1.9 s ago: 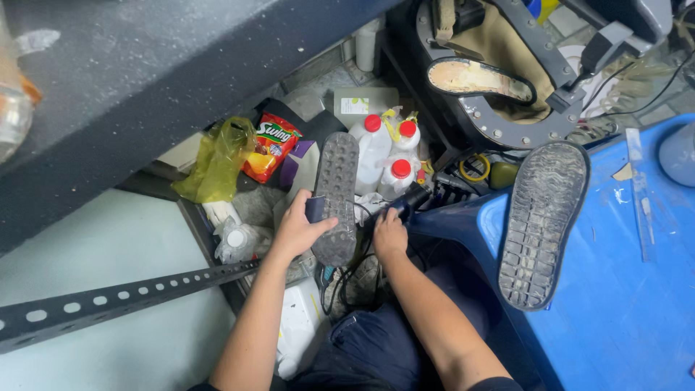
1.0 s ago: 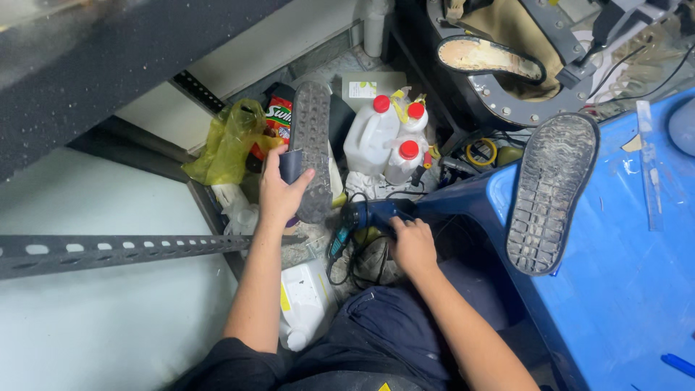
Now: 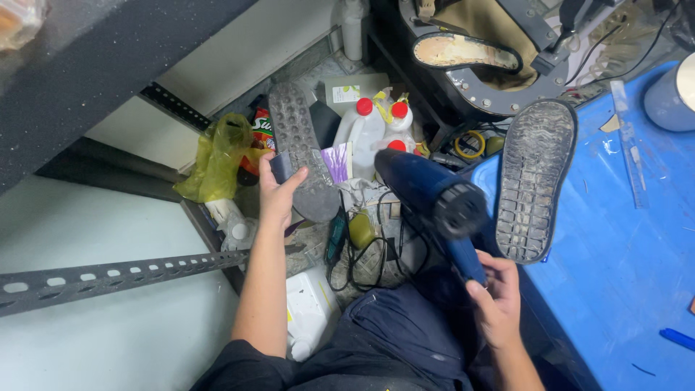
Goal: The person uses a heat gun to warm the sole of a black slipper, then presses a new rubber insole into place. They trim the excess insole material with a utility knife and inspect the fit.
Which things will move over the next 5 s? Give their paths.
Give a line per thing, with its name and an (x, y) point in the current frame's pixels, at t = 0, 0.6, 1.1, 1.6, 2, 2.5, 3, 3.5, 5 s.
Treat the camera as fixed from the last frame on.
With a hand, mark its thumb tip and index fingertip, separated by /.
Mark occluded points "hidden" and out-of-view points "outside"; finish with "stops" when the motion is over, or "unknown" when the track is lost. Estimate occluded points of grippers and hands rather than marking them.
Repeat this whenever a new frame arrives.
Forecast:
black slipper with dimpled sole and navy strap: (301, 152) (297, 152) (309, 150) (310, 154) (326, 167) (318, 159) (319, 165) (318, 170) (308, 176)
blue and black heat gun: (437, 201) (403, 194) (409, 195) (421, 203) (438, 236) (390, 212) (399, 208) (397, 209) (396, 201)
left hand: (305, 172)/(282, 154) (299, 169)/(279, 162) (309, 171)/(284, 164) (309, 172)/(288, 160) (324, 181)/(304, 170) (316, 169)/(300, 148) (317, 174)/(302, 152) (317, 178)/(303, 155) (308, 182)/(293, 161)
right hand: (466, 277)/(474, 253) (412, 230)/(402, 222) (404, 238)/(407, 220) (407, 250)/(402, 231) (437, 278)/(443, 253) (404, 233)/(409, 216) (408, 229)/(413, 215) (406, 229)/(414, 216) (406, 221)/(409, 209)

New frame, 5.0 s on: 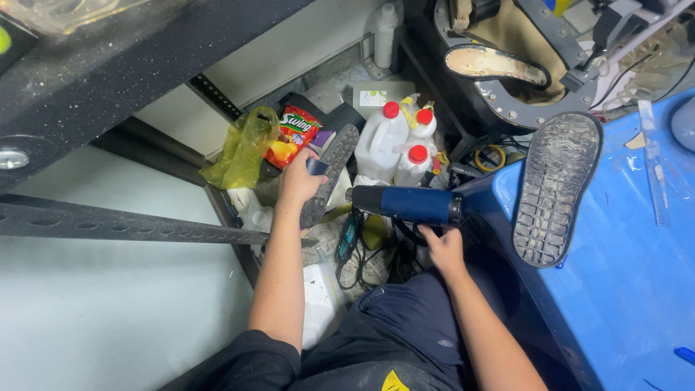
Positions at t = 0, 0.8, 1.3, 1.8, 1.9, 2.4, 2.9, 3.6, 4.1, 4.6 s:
blue and black heat gun: (412, 205) (402, 184) (400, 179) (397, 192) (396, 188) (391, 196) (397, 191) (393, 195) (395, 190) (396, 189)
right hand: (420, 226)/(424, 214) (413, 201)/(419, 193) (411, 196)/(420, 192) (410, 207)/(418, 197) (407, 206)/(416, 195) (404, 210)/(412, 204) (409, 208)/(416, 198) stops

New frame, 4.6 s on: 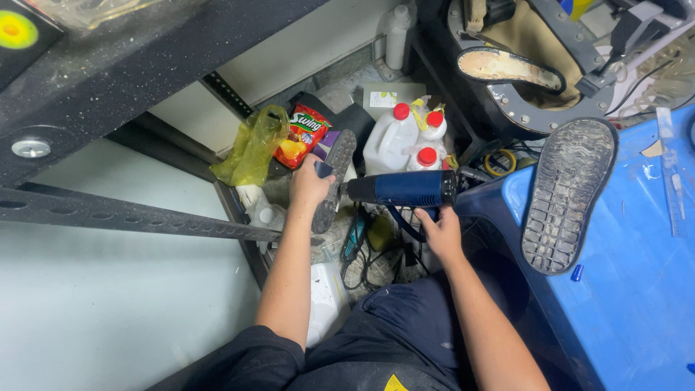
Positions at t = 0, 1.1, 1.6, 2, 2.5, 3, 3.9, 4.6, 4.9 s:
black slipper with dimpled sole and navy strap: (333, 180) (329, 181) (318, 165) (319, 167) (328, 178) (333, 181) stops
blue and black heat gun: (405, 190) (409, 196) (412, 203) (399, 213) (402, 208) (400, 208) (403, 206) (397, 211) (398, 212)
left hand: (334, 178)/(317, 160) (332, 178)/(316, 162) (320, 172)/(305, 158) (321, 173)/(306, 159) (328, 177)/(314, 163) stops
right hand: (418, 211)/(425, 200) (424, 213)/(427, 201) (408, 230)/(421, 207) (403, 243)/(410, 217) (405, 239)/(411, 217) (405, 234)/(408, 220) (407, 233)/(410, 219) (404, 238)/(406, 224) (404, 239)/(407, 223)

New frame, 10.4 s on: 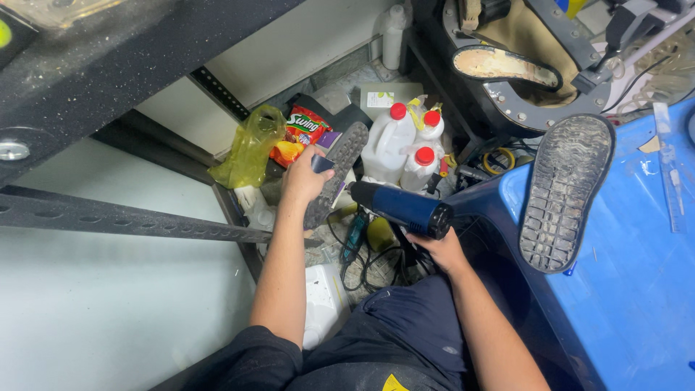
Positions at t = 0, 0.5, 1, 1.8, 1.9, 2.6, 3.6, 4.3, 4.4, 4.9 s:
black slipper with dimpled sole and navy strap: (335, 175) (336, 175) (334, 175) (325, 156) (322, 152) (364, 154) (667, 379) outside outside outside
blue and black heat gun: (405, 210) (407, 209) (400, 211) (375, 220) (366, 209) hidden (475, 245) stops
left hand: (333, 173)/(320, 156) (333, 174)/(319, 157) (332, 173)/(318, 156) (322, 162)/(306, 147) (320, 159)/(303, 146) (340, 154)/(340, 142) outside/(687, 317) outside outside outside
right hand: (408, 237)/(412, 223) (410, 236)/(414, 220) (408, 239)/(410, 223) (395, 249)/(390, 215) (392, 248)/(385, 208) (392, 193)/(391, 173) outside outside outside outside

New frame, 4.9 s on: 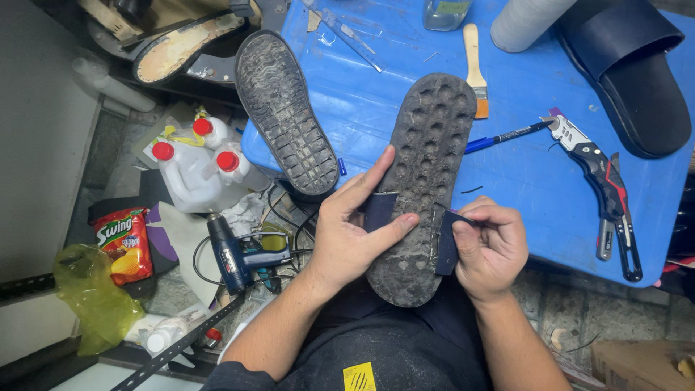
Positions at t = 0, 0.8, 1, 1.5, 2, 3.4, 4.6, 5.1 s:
black slipper with dimpled sole and navy strap: (420, 190) (404, 177) (405, 177) (408, 179) (407, 179) (410, 180) (481, 143) (488, 149)
left hand: (416, 224)/(392, 148) (398, 203)/(378, 128) (400, 202)/(379, 128) (402, 205)/(384, 130) (401, 207)/(381, 131) (401, 217)/(384, 137) (417, 224)/(377, 170) (430, 224)/(378, 174)
right hand: (456, 226)/(473, 215) (430, 242)/(453, 211) (423, 240)/(448, 212) (420, 238)/(446, 210) (419, 241)/(442, 210) (424, 229)/(436, 214) (470, 187)/(462, 178) (459, 198)/(462, 185)

